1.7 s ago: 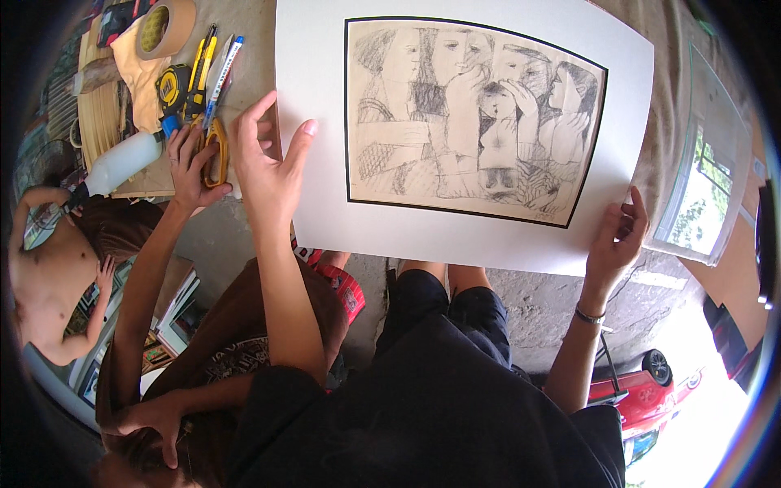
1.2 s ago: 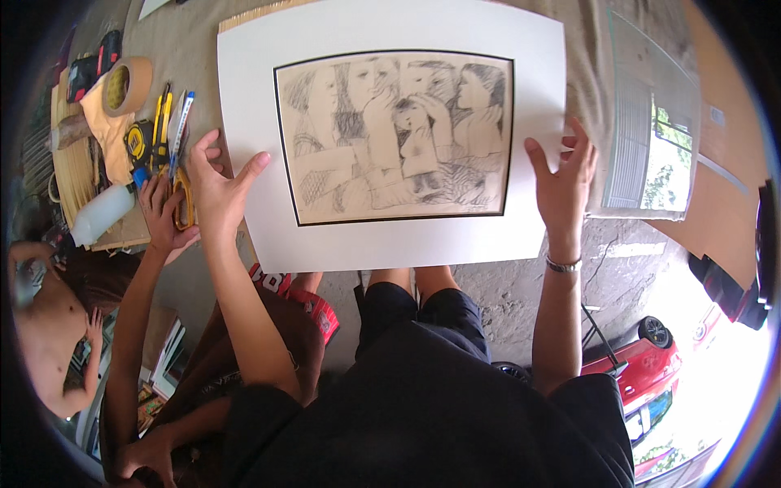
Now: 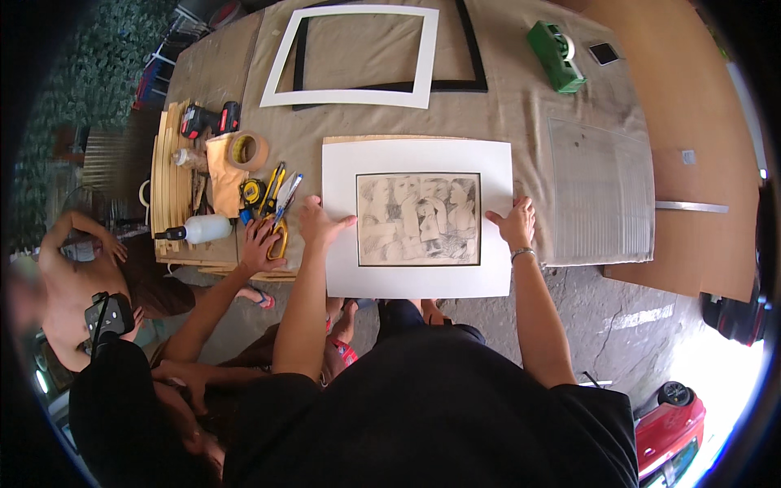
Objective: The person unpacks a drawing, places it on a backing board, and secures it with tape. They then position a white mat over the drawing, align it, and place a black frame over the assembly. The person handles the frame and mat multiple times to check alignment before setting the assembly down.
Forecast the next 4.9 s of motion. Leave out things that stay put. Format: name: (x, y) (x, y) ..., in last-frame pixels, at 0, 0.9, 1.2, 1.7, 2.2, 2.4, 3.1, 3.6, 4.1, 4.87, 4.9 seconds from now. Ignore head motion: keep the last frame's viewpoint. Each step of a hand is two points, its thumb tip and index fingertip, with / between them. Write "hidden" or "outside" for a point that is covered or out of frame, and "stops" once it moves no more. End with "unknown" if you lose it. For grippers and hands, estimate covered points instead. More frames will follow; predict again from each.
pencil drawing in white mat: (417, 218) (426, 227) (424, 229) (421, 231) (421, 226) (420, 226) (420, 182) (422, 215) stops
left hand: (353, 220)/(317, 200) (355, 226)/(322, 206) (353, 228)/(320, 209) (355, 231)/(321, 211) (355, 225)/(325, 208) (343, 220)/(324, 216) (292, 197)/(296, 183) (320, 238)/(327, 218) (460, 239)/(470, 214) (474, 231)/(484, 218) (475, 231)/(484, 218)
right hand: (488, 216)/(519, 202) (494, 224)/(523, 212) (492, 225)/(522, 212) (489, 224)/(522, 212) (491, 221)/(523, 207) (493, 215)/(519, 210) (546, 193)/(542, 184) (520, 239)/(502, 220) (502, 223)/(503, 215) (493, 214)/(497, 216) (494, 212)/(498, 214)

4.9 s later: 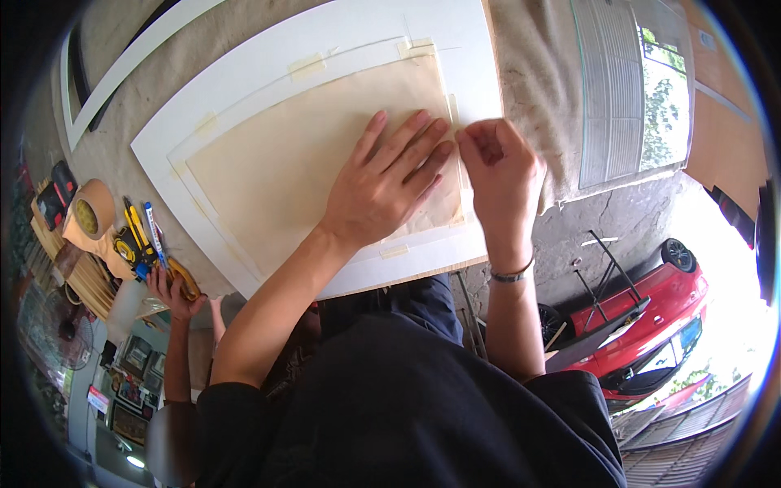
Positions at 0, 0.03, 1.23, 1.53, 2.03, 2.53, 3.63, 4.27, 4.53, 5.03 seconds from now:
pencil drawing in white mat: (336, 165) (335, 166) (334, 161) (319, 167) (318, 176) (297, 117) (363, 174) (352, 172) stops
left hand: (433, 175)/(446, 147) (434, 175)/(446, 147) (445, 185)/(443, 160) (445, 253)/(441, 227) (388, 265)/(388, 252) (310, 276)/(296, 256) (377, 123)/(387, 90) (446, 141)/(461, 115) (447, 139)/(460, 117) (448, 145)/(462, 129)
right hand: (464, 136)/(473, 138) (465, 131)/(474, 133) (456, 120)/(476, 128) (459, 103)/(477, 96) (294, 40)/(300, 11) outside (469, 238)/(466, 237) (478, 132)/(475, 122) (481, 134)/(480, 124) (478, 127)/(483, 122)

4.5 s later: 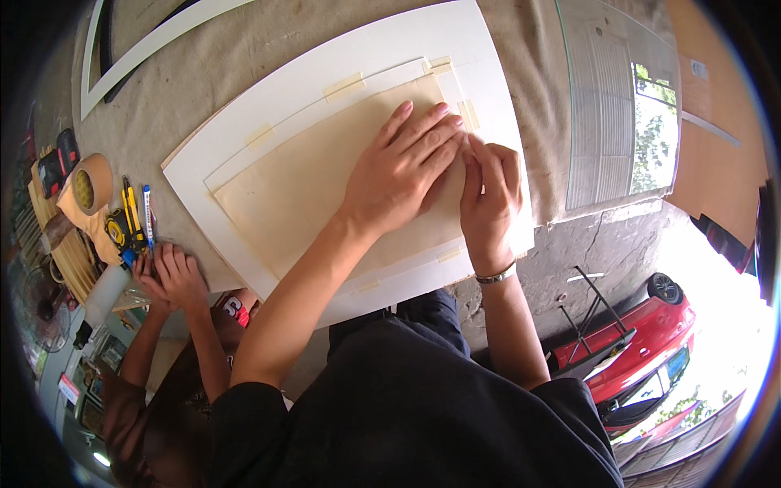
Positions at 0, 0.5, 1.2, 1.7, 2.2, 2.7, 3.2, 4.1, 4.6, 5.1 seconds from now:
left hand: (442, 159)/(456, 138) (443, 165)/(457, 150) (452, 172)/(450, 165) (454, 173)/(448, 166) (454, 173)/(451, 165) (449, 174)/(453, 164) (449, 175)/(450, 165) (452, 173)/(450, 164) (451, 171)/(451, 162) (451, 170)/(454, 159)

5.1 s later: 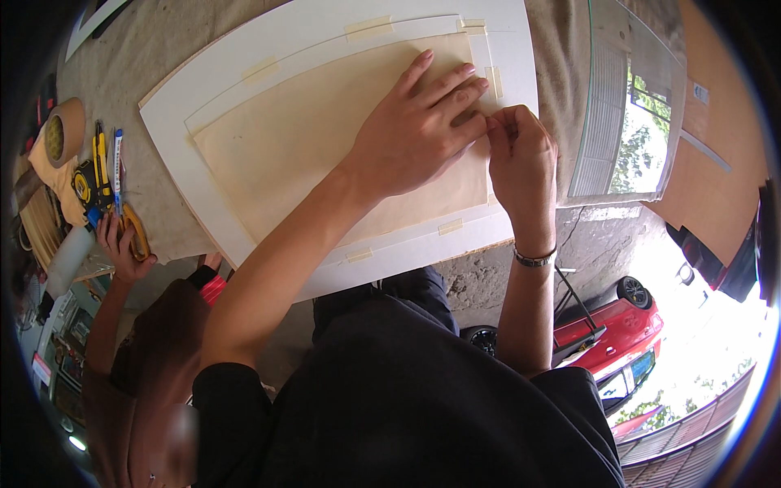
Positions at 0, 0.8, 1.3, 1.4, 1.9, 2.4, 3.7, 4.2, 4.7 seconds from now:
pencil drawing in white mat: (345, 139) (346, 138) (346, 139) (346, 139) (347, 140) (346, 140) (365, 138) stops
left hand: (465, 136)/(471, 126) (467, 136)/(471, 126) (466, 137)/(467, 128) (466, 137)/(466, 128) (464, 134)/(480, 104) (465, 135)/(486, 101) (307, 139)/(282, 88) (302, 144)/(282, 99) (307, 122)/(284, 84)

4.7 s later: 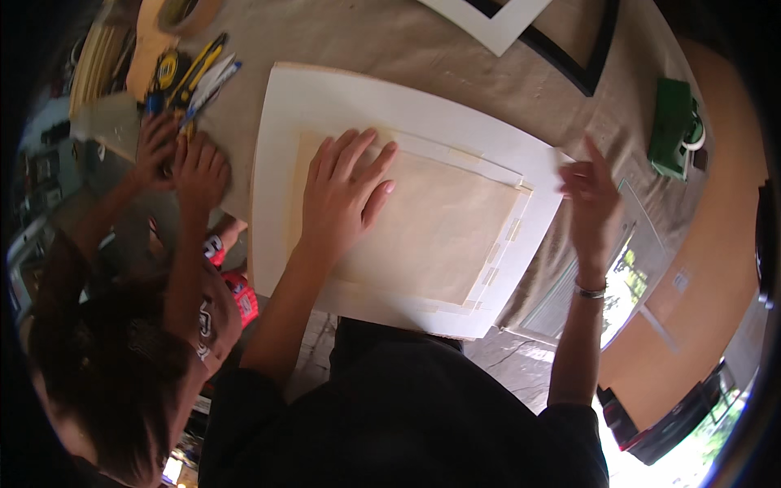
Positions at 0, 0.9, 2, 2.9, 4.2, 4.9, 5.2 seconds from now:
pencil drawing in white mat: (409, 222) (396, 208) (399, 209) (397, 210) stops
piece of masking tape: (563, 157) (414, 144) (427, 149) (427, 147) (406, 138) (409, 145) (423, 144)
left hand: (387, 182)/(394, 147) (401, 181)/(398, 144) (397, 175)/(398, 145) (414, 144)/(413, 139) (404, 129)/(407, 120) (402, 125)/(410, 104) (414, 126)/(412, 103)
right hand: (565, 170)/(572, 142) (428, 139)/(436, 140) (439, 154)/(459, 142) (438, 148)/(444, 145) (415, 137)/(423, 126) (424, 141)/(434, 128) (433, 143)/(454, 127)

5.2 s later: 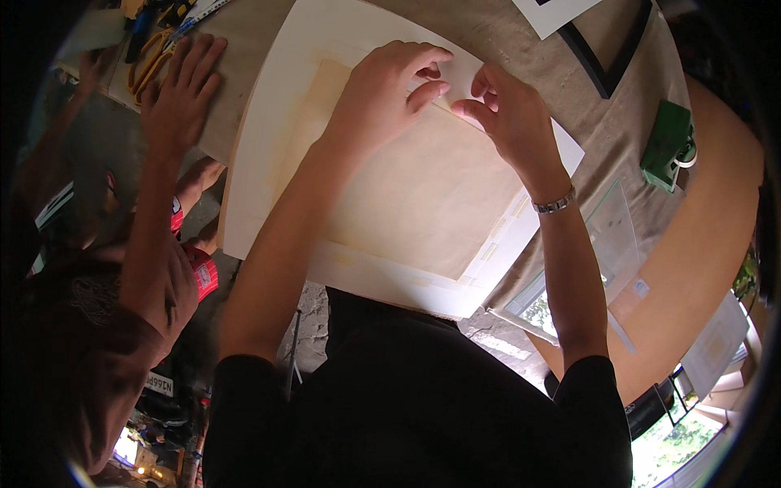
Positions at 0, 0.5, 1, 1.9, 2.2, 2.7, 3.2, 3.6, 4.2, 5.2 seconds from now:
pencil drawing in white mat: (403, 173) (415, 178) (408, 174) (438, 185) (434, 181) (434, 181) (434, 181) (434, 181) (425, 174) (423, 172)
piece of masking tape: (444, 104) (463, 109) hidden hidden hidden hidden hidden hidden hidden hidden
piece of masking tape: hidden hidden hidden hidden hidden hidden (658, 187) (558, 140) (483, 113) (477, 109)
left hand: (442, 83)/(447, 59) (344, 228)/(308, 211) (358, 279)/(356, 265) (517, 86)/(524, 77) (480, 112)/(498, 97) (452, 156)/(468, 112) (456, 155)/(468, 111) (456, 150)/(469, 110) stops
right hand: (454, 105)/(479, 93) (487, 69)/(502, 52) (490, 42)/(490, 39) (389, 295)/(368, 288) (535, 299)/(509, 299) (672, 178)/(662, 170) (657, 191)/(656, 188) (567, 149)/(566, 138) (495, 112)/(496, 114) (484, 117)/(509, 111)

